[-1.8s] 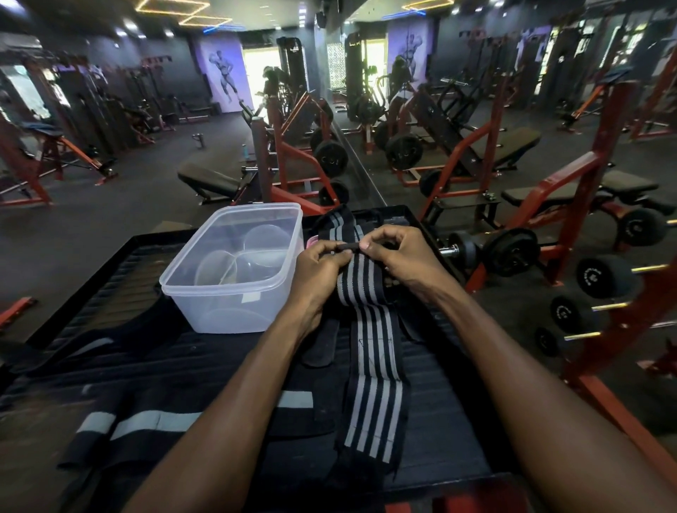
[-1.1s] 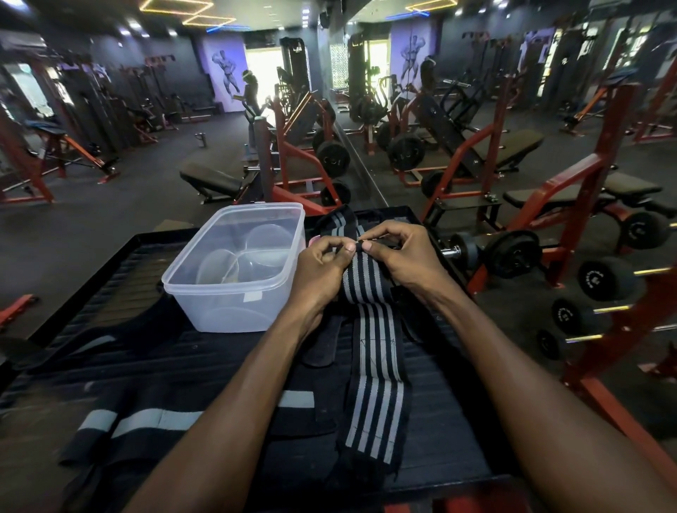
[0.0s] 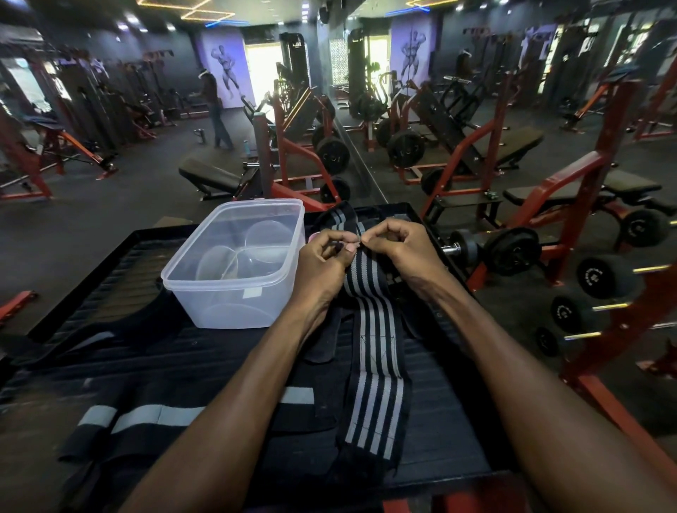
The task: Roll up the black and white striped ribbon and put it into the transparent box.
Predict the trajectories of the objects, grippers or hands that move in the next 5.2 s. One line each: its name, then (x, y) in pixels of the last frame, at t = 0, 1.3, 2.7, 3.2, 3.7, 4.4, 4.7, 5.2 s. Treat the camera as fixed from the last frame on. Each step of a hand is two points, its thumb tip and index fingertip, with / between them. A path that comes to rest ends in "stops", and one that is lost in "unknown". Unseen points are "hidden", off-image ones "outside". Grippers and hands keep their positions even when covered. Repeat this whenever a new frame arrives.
left hand: (351, 249)/(355, 240) (351, 235)/(356, 239) (347, 237)/(350, 238) stops

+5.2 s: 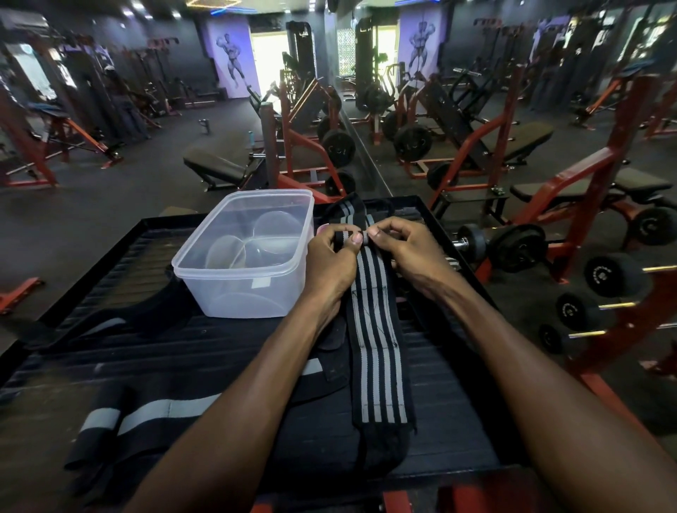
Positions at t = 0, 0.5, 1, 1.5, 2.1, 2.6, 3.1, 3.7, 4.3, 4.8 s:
black wrap with four white stripes: (376, 323) (376, 321) (373, 319) (372, 317) (373, 313) (373, 311) (374, 310) (372, 303) (375, 298) (368, 293)
left hand: (361, 232)/(364, 229) (358, 231)/(362, 236) (356, 233)/(361, 233) (353, 225)/(359, 230) (354, 225)/(366, 234) (353, 219)/(368, 232) (356, 219)/(356, 229) (365, 225)/(371, 249) (334, 217)/(349, 227) (333, 219)/(351, 243)
right hand: (370, 233)/(366, 236) (367, 240)/(366, 237) (369, 228)/(371, 248) (371, 236)/(363, 233) (366, 239)/(360, 229) (362, 241)/(358, 231) (367, 237)/(361, 233) (365, 243)/(359, 237) (373, 233)/(364, 237) (381, 225)/(373, 228)

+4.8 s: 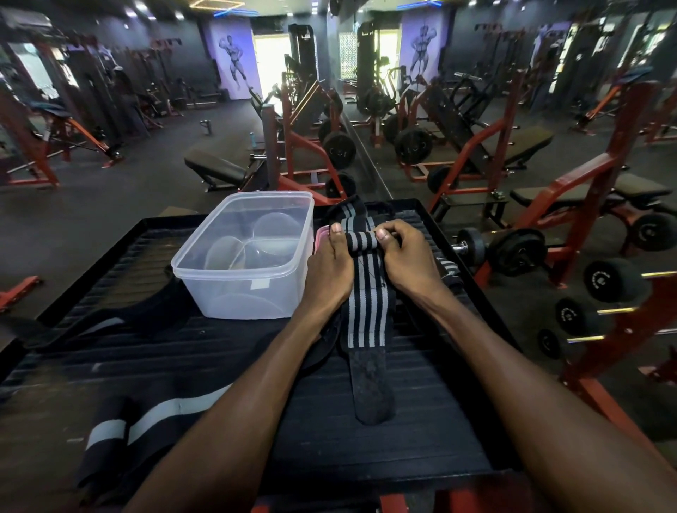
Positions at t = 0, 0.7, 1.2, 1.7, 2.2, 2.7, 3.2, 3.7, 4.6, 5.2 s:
black wrap with four white stripes: (367, 296) (382, 274) (382, 271) (375, 268) (380, 272) (376, 273) (376, 267) (365, 261) (359, 252) (359, 246)
left hand: (333, 222)/(350, 245) (347, 228)/(350, 255) (359, 224)/(368, 228) (349, 231)/(360, 225) (351, 234)/(369, 235) (356, 220)/(380, 230) (361, 223)/(375, 231) (355, 223)/(359, 230) (346, 229)/(355, 231) (341, 222)/(356, 235)

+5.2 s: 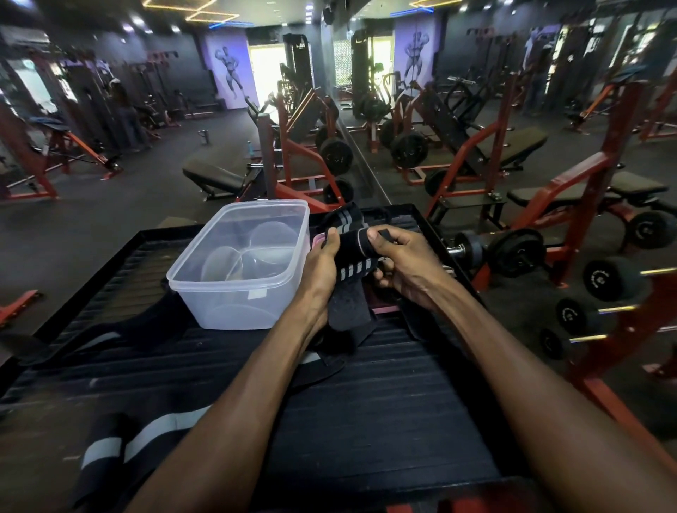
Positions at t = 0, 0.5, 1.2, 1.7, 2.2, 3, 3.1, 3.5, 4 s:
black wrap with four white stripes: (354, 254) (355, 245) (358, 244) (362, 248) (363, 247) (355, 244) (354, 243) (356, 237) (350, 229)
black wrap with two gray stripes: (345, 218) (345, 218) (345, 218) (345, 218) (345, 218) (345, 218) (345, 218) (345, 218) (328, 280)
left hand: (335, 230)/(351, 242) (351, 238)/(356, 236) (347, 238)/(352, 233) (361, 233)/(361, 242) (357, 242)/(358, 244) (356, 239)/(356, 237) (354, 236)/(353, 235) (333, 236)/(334, 230) (290, 203)/(304, 198)
right hand: (366, 231)/(359, 238) (368, 240)/(360, 237) (360, 249)/(360, 237) (357, 262)/(355, 241) (362, 263)/(361, 238) (363, 256)/(364, 236) (360, 255)/(362, 234) (364, 246)/(364, 233) (353, 232)/(354, 222)

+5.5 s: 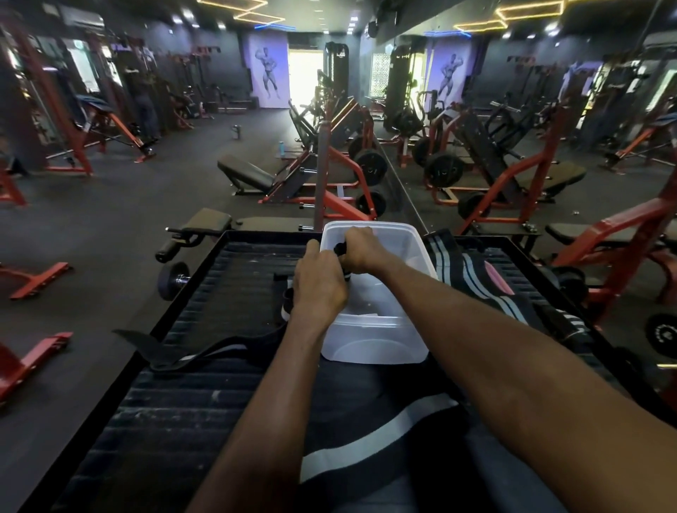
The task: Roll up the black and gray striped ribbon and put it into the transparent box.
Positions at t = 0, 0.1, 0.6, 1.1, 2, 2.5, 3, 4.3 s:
black wrap with four white stripes: (567, 326) (567, 326) (568, 323) (570, 321) (548, 252) (399, 240) (362, 259) hidden
left hand: (333, 273)/(334, 267) (333, 273)/(333, 266) (339, 278)/(332, 270) (441, 270)/(442, 279) (395, 244)/(400, 255) (343, 272)/(344, 260) (340, 278)/(339, 260) (415, 244)/(423, 235)
right hand: (338, 266)/(343, 256) (336, 268)/(341, 256) (420, 222)/(410, 226) (559, 327)/(555, 319) (550, 242)/(536, 233) (390, 236)/(397, 219) (361, 262)/(364, 259) (515, 267)/(508, 278)

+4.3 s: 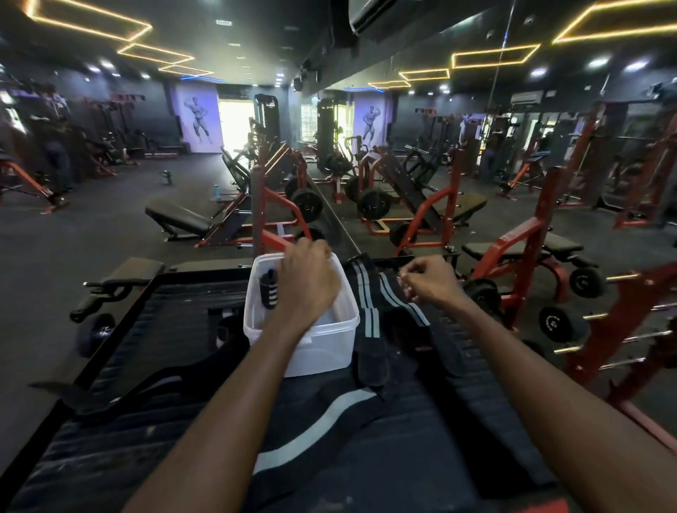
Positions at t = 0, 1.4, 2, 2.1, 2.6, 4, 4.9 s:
black wrap with two gray stripes: (405, 307) (427, 297) (423, 327) (421, 329) (438, 354) (409, 401) (411, 398)
black wrap with two gray stripes: (369, 315) (402, 350) (394, 315) (396, 317) (390, 374) stops
left hand: (326, 265)/(333, 258) (437, 313)/(408, 288) (438, 364)/(414, 356) (433, 368)/(408, 367) (446, 340)/(444, 346) (413, 324)/(410, 307) (408, 301)/(409, 302)
right hand: (408, 277)/(404, 286) (466, 306)/(452, 310) (449, 337)/(449, 336) (453, 339)/(449, 337) (475, 347)/(469, 348) (424, 295)/(425, 285) (419, 305)/(421, 300)

